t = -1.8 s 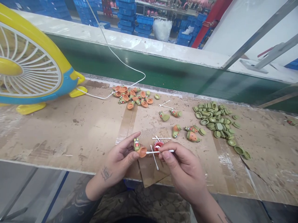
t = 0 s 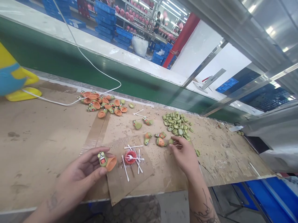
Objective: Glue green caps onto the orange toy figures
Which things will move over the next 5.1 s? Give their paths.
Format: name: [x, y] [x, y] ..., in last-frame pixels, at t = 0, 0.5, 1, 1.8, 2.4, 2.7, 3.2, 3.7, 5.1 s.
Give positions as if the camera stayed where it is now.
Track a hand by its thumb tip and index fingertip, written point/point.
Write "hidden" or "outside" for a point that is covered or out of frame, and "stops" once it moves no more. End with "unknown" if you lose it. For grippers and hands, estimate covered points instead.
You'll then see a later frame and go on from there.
orange and green toy figure: [107, 162] [96, 173] [95, 177] [93, 181] [148, 161] [163, 154] stops
orange and green toy figure: [102, 113] [102, 113] [102, 113] [102, 113] [102, 113] [100, 114] [103, 133] [107, 160] [112, 165]
green oval cap: [171, 142] [103, 171] [100, 174] [95, 181] [159, 159] [170, 153] hidden hidden hidden
left hand: [109, 166]/[109, 151] [105, 181]/[99, 168] [107, 185]/[100, 173] [90, 180]/[97, 175] [121, 162]/[120, 152] [104, 120]/[100, 115] [102, 133]/[100, 131] [109, 164]/[111, 148] [112, 169]/[113, 159]
right hand: [169, 144]/[168, 139] [115, 176]/[111, 166] [115, 175]/[103, 173] [102, 180]/[93, 173] [151, 162]/[150, 156] [166, 154]/[166, 149] [137, 162]/[131, 162] [138, 157]/[131, 160] [136, 156]/[131, 159]

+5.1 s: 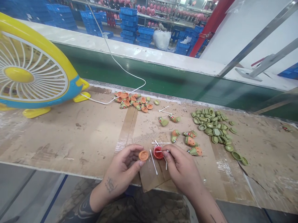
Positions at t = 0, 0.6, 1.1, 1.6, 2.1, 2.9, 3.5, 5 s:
white cotton swab: [162, 151] [163, 157] [164, 154] [163, 153] [162, 156] [167, 150] [162, 154] [165, 152]
left hand: [144, 159]/[144, 150] [144, 160]/[145, 152] [143, 158]/[145, 150] [141, 158]/[148, 147] [143, 163]/[147, 153] [144, 160]/[144, 150] [141, 155]/[139, 134] [139, 152]/[140, 143]
right hand: [165, 151]/[160, 153] [168, 156]/[163, 157] [169, 153]/[164, 156] [164, 152]/[159, 155] [166, 156]/[161, 157] [169, 149]/[164, 152] [168, 154]/[163, 155] [166, 115]/[163, 110]

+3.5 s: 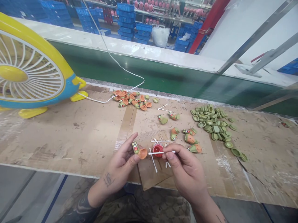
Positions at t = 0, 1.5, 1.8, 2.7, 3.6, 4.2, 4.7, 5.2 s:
orange and green toy figure: [140, 151] [139, 151] [138, 152] [138, 152] [145, 167] [151, 176] [150, 179] [151, 185]
orange and green toy figure: [162, 119] [162, 119] [161, 116] [173, 126] stops
green oval cap: hidden hidden hidden [208, 128] [200, 169] [161, 175] [159, 177] [161, 182]
left hand: [140, 153]/[138, 133] [138, 150]/[139, 141] [136, 151]/[138, 141] [137, 148]/[138, 142] [150, 174]/[147, 161] [160, 188]/[155, 173] [159, 192]/[155, 175] [160, 197]/[157, 181]
right hand: [167, 152]/[162, 153] [165, 113]/[162, 108] [154, 113]/[157, 108] [210, 127]/[205, 129] [201, 174]/[200, 164] [163, 183]/[162, 172] [166, 184]/[159, 173] [168, 189]/[162, 178]

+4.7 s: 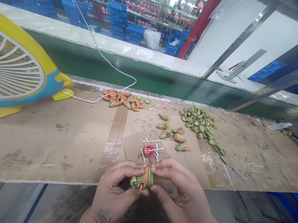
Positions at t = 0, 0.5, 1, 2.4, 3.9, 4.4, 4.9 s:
orange and green toy figure: [141, 180] [142, 185] [141, 184] [140, 174] [135, 177] [137, 180] [136, 183]
green oval cap: [150, 177] [152, 181] [151, 180] [136, 175] [136, 186] [132, 180] [131, 183]
left hand: [150, 192]/[146, 174] [151, 196]/[148, 180] [150, 191]/[147, 178] [135, 169]/[145, 171] [140, 191]/[138, 170] [130, 167]/[141, 166] [128, 170]/[139, 165]
right hand: [156, 182]/[150, 172] [158, 187]/[152, 177] [158, 184]/[151, 177] [155, 177]/[150, 161] [148, 176]/[141, 185] [142, 193]/[138, 170] [141, 196]/[135, 175]

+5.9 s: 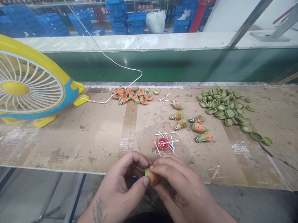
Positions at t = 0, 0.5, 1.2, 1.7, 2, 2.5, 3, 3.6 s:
orange and green toy figure: [152, 177] [151, 177] [150, 176] [153, 182] [167, 185] [181, 178] [169, 187] [198, 130]
green oval cap: [147, 175] [146, 175] [145, 174] [146, 181] [161, 184] [177, 179] [165, 188] [197, 128]
left hand: [150, 175]/[150, 170] [153, 176]/[149, 175] [150, 176]/[148, 174] [147, 161]/[147, 164] [138, 158]/[138, 157] [170, 177]/[164, 174] [173, 184]/[158, 184] [138, 146]/[142, 149]
right hand: [157, 178]/[150, 178] [159, 176]/[149, 179] [158, 176]/[147, 178] [156, 181]/[149, 181] [170, 183]/[167, 168] [183, 188]/[184, 175] [168, 194]/[165, 186] [197, 136]/[196, 128]

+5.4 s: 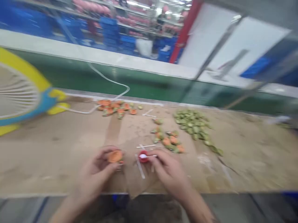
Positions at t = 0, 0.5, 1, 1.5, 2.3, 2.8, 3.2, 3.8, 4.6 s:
orange and green toy figure: [115, 157] [120, 168] [120, 169] [121, 166] [121, 166] [116, 160] [118, 166] [118, 170] [110, 162]
white cotton swab: [149, 156] [146, 156] [131, 166] [144, 155] [134, 163] [143, 154] [144, 155] [135, 161] [133, 159]
left hand: [121, 165]/[114, 156] [123, 169]/[121, 165] [124, 171]/[123, 166] [123, 171]/[123, 162] [123, 171]/[123, 162] [119, 166]/[122, 151] [122, 171]/[122, 162] [122, 175]/[125, 165] [112, 164]/[116, 152]
right hand: [146, 157]/[141, 158] [150, 155]/[146, 157] [135, 164]/[131, 171] [145, 153]/[141, 158] [136, 162]/[132, 168] [143, 153]/[139, 156] [146, 153]/[142, 158] [137, 160]/[134, 166] [138, 157]/[134, 160]

